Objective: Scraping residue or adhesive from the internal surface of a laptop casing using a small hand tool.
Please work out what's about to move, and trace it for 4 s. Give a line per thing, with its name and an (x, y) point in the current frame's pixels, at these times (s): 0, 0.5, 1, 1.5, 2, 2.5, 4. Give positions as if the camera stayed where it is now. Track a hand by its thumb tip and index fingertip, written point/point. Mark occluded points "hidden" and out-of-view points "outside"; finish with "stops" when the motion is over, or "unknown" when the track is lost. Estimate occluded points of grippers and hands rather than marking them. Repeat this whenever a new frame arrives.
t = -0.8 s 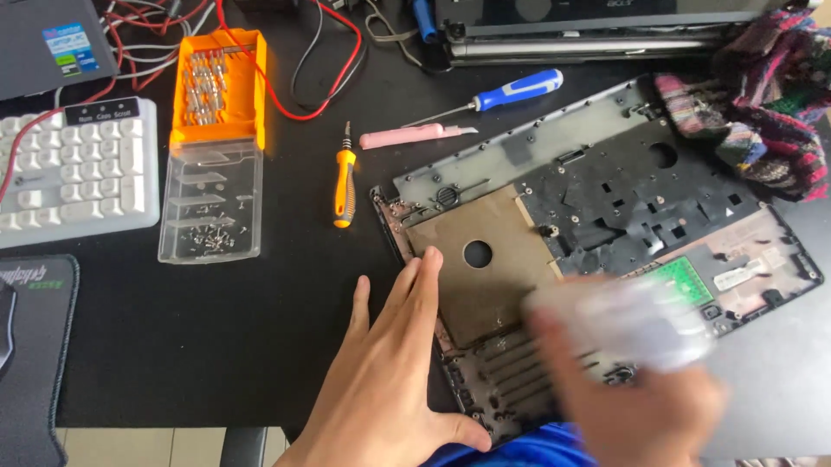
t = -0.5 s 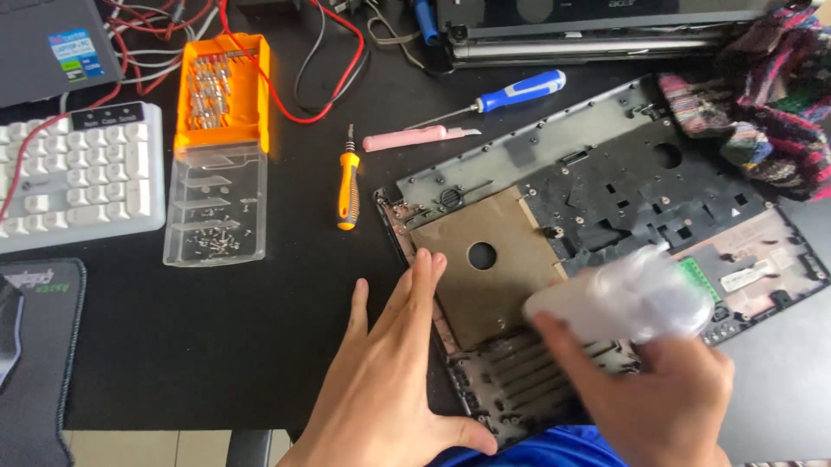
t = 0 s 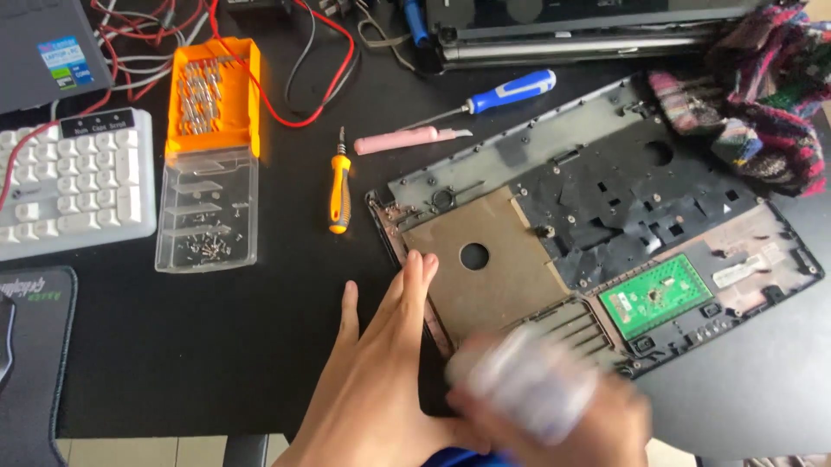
translucent white plastic cleaning tool: (526, 380) (523, 334) (493, 381) (473, 378) (504, 440) (515, 439) (468, 409)
left hand: (472, 425)/(411, 257) (472, 463)/(433, 257) (406, 328)/(441, 282) (390, 332)/(439, 276) (354, 337)/(437, 269) stops
right hand: (468, 380)/(485, 342) (485, 354)/(476, 316) (476, 403)/(455, 365) (464, 396)/(435, 349) (484, 432)/(451, 402) (529, 455)/(456, 405) (463, 433)/(439, 386)

